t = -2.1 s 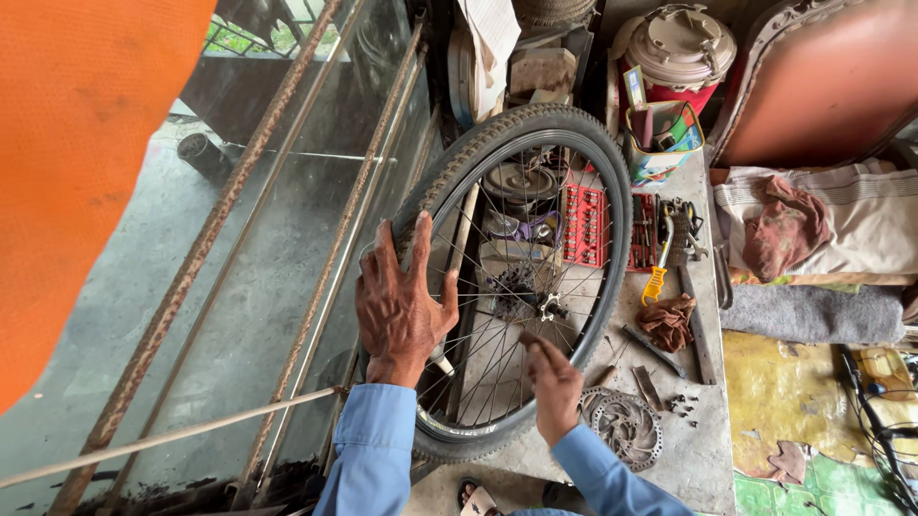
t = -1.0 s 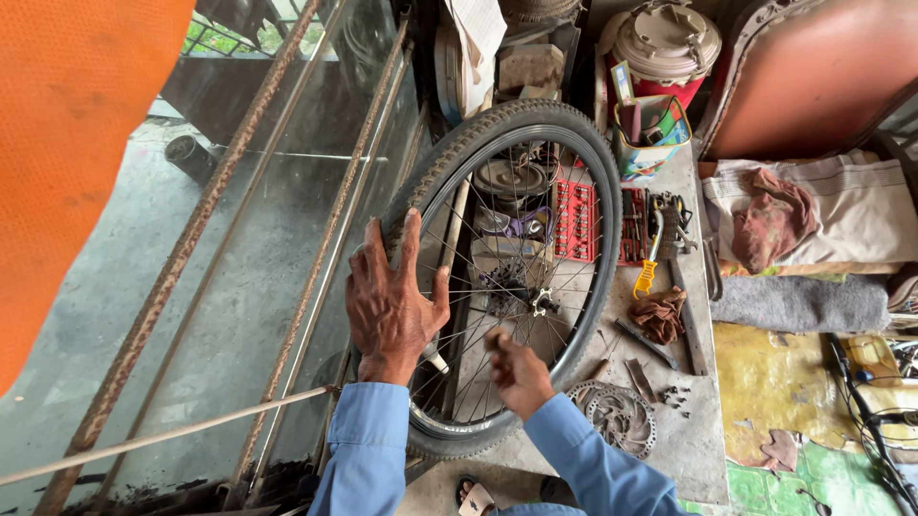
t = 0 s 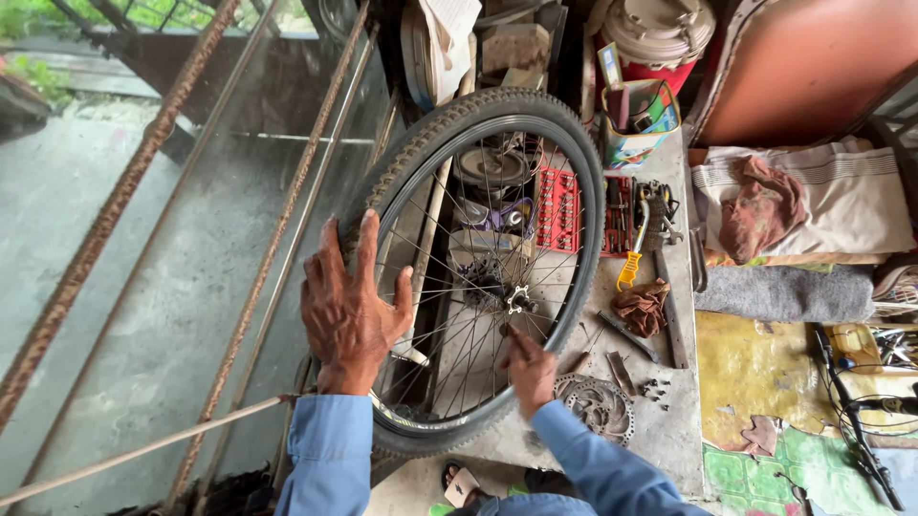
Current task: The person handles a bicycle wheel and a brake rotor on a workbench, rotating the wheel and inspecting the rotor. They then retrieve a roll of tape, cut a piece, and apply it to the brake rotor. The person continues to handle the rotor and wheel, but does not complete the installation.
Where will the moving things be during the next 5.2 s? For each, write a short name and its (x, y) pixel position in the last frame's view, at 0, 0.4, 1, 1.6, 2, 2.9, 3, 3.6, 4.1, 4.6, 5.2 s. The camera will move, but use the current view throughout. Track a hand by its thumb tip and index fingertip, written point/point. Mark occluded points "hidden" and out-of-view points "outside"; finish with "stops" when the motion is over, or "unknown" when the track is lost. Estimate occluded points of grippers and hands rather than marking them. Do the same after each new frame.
bicycle wheel with knobby black tire: (473, 272) (484, 258) (488, 250) (490, 245) (490, 246) (486, 250) (487, 249) (492, 252) stops
small brown sandpaper piece: (509, 333) (514, 342) (515, 313) (516, 317) (515, 318) (513, 340) (516, 331) (521, 359) (521, 354) (521, 345) (526, 336)
right hand: (513, 333)/(516, 319) (514, 339)/(508, 329) (509, 319)/(501, 300) (508, 327)/(497, 309) (510, 328)/(497, 306) (511, 333)/(500, 332) (513, 328)/(504, 327) (518, 351)/(502, 347) (521, 351)/(503, 351) (526, 344)/(511, 336) (526, 335)/(515, 331)

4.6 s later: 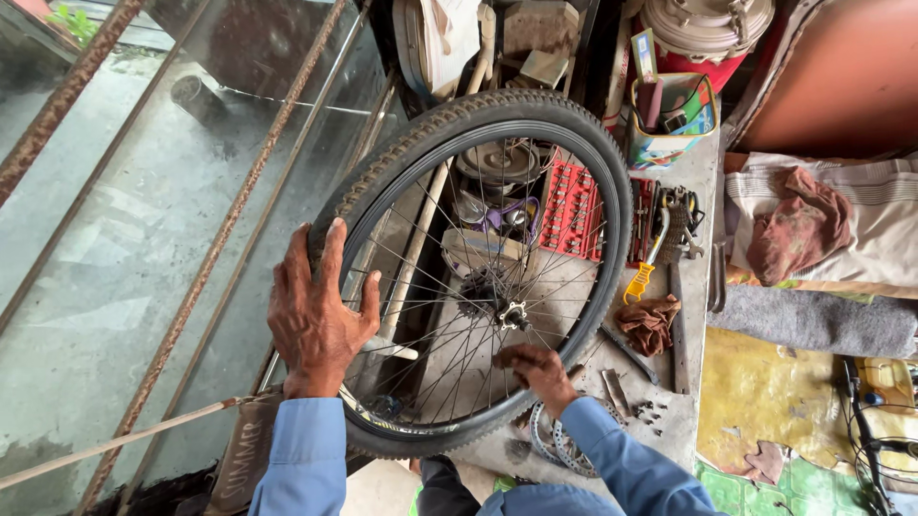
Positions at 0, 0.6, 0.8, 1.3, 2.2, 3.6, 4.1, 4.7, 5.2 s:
small brown sandpaper piece: (503, 358) (508, 351) (504, 365) (509, 344) (504, 347) (511, 374) (509, 382) (506, 368) (504, 345)
left hand: (373, 276)/(340, 222) (374, 276)/(341, 222) (383, 286)/(344, 249) (464, 339)/(450, 325) (461, 333)/(442, 333) stops
right hand: (509, 358)/(494, 348) (508, 350)/(497, 344) (503, 361)/(488, 359) (505, 343)/(497, 336) (503, 340)/(496, 338) (504, 367)/(493, 363) (495, 375)/(483, 380) (503, 355)/(487, 360) (502, 341)/(489, 341)

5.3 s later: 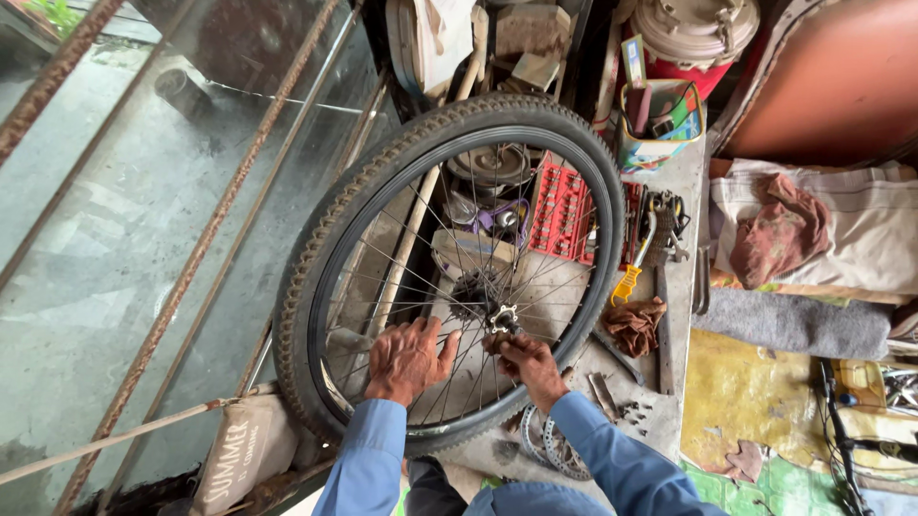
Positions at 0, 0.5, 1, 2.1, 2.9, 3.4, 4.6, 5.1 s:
small brown sandpaper piece: (493, 343) (489, 358) (490, 365) (523, 322) (532, 336) (531, 331) (536, 338) (547, 341)
right hand: (496, 341)/(483, 342) (491, 350)/(479, 347) (489, 355)/(474, 355) (516, 321)/(506, 315) (530, 332)/(511, 325) (531, 333)/(517, 322) (525, 327)/(511, 324) (542, 332)/(524, 324)

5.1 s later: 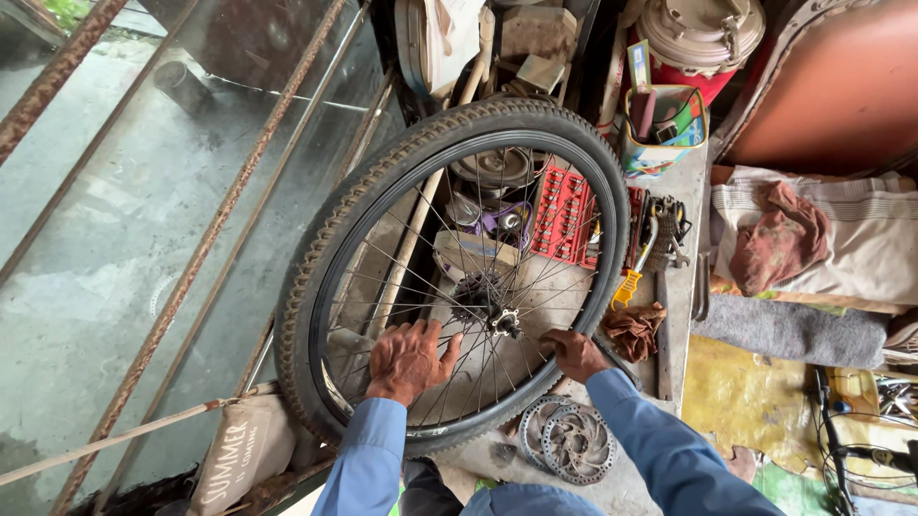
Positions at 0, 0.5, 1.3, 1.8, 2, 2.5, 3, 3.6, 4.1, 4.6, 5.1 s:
small brown sandpaper piece: (548, 345) (544, 345) (546, 344) (536, 343) (552, 345) (529, 334) (525, 330) (520, 349) (528, 365) (523, 355) (522, 350)
right hand: (543, 336)/(526, 328) (542, 336)/(521, 330) (551, 341)/(528, 326) (532, 338)/(521, 332) (554, 342)/(536, 333) (525, 332)/(511, 330) (519, 326)/(507, 314) (528, 342)/(516, 330) (523, 353)/(509, 349) (526, 352)/(510, 341) (522, 347)/(511, 338)

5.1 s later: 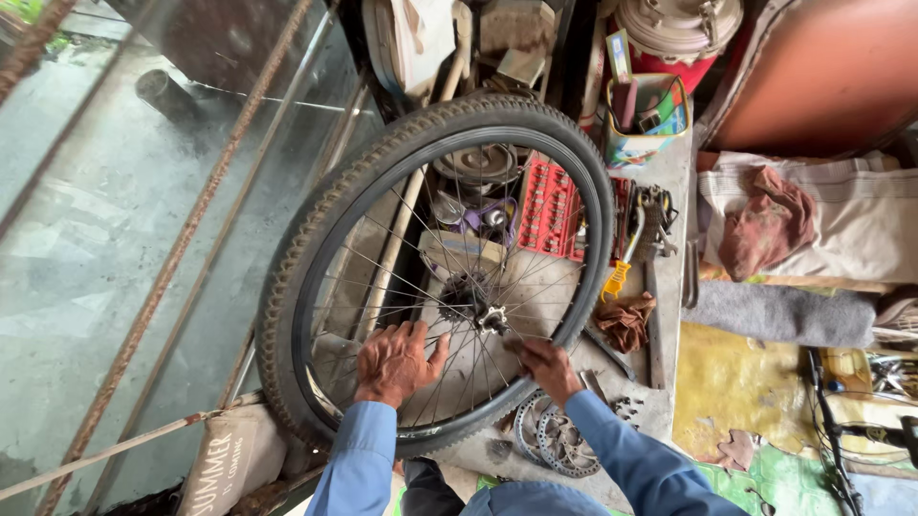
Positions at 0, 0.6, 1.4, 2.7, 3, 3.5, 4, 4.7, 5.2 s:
bicycle wheel with knobby black tire: (438, 277) (435, 275) (434, 271) (429, 295) stops
steel disc brake rotor: (571, 440) (571, 440) (572, 440) outside outside outside outside outside outside
small brown sandpaper piece: (514, 345) (583, 363) (593, 361) stops
left hand: (443, 333)/(419, 332) (444, 333)/(419, 334) (448, 332)/(421, 334) outside outside outside outside outside outside
right hand: (511, 343)/(499, 335) (579, 356)/(582, 331) (581, 407)/(579, 392) outside outside outside outside outside outside

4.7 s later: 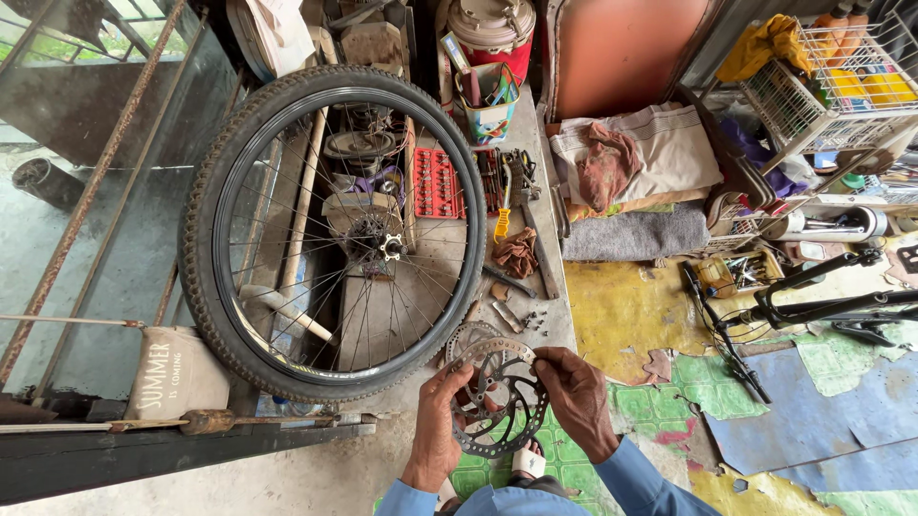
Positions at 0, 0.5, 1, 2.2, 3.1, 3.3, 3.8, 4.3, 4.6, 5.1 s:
left hand: (466, 368)/(480, 369) (480, 376)/(486, 373) (474, 373)/(479, 373) (453, 352)/(479, 371) (471, 361)/(480, 375) (477, 363)/(485, 375) (478, 363)/(488, 375) (496, 386)/(493, 378) (494, 398)/(485, 374) (492, 390)/(479, 378)
right hand: (541, 365)/(535, 356) (540, 372)/(534, 363) (540, 377)/(535, 369) (544, 378)/(538, 373) (539, 379)/(534, 373) (538, 378)/(532, 374) (539, 380)/(533, 377) (542, 384)/(536, 383) (542, 386)/(536, 385) (543, 392)/(536, 390)

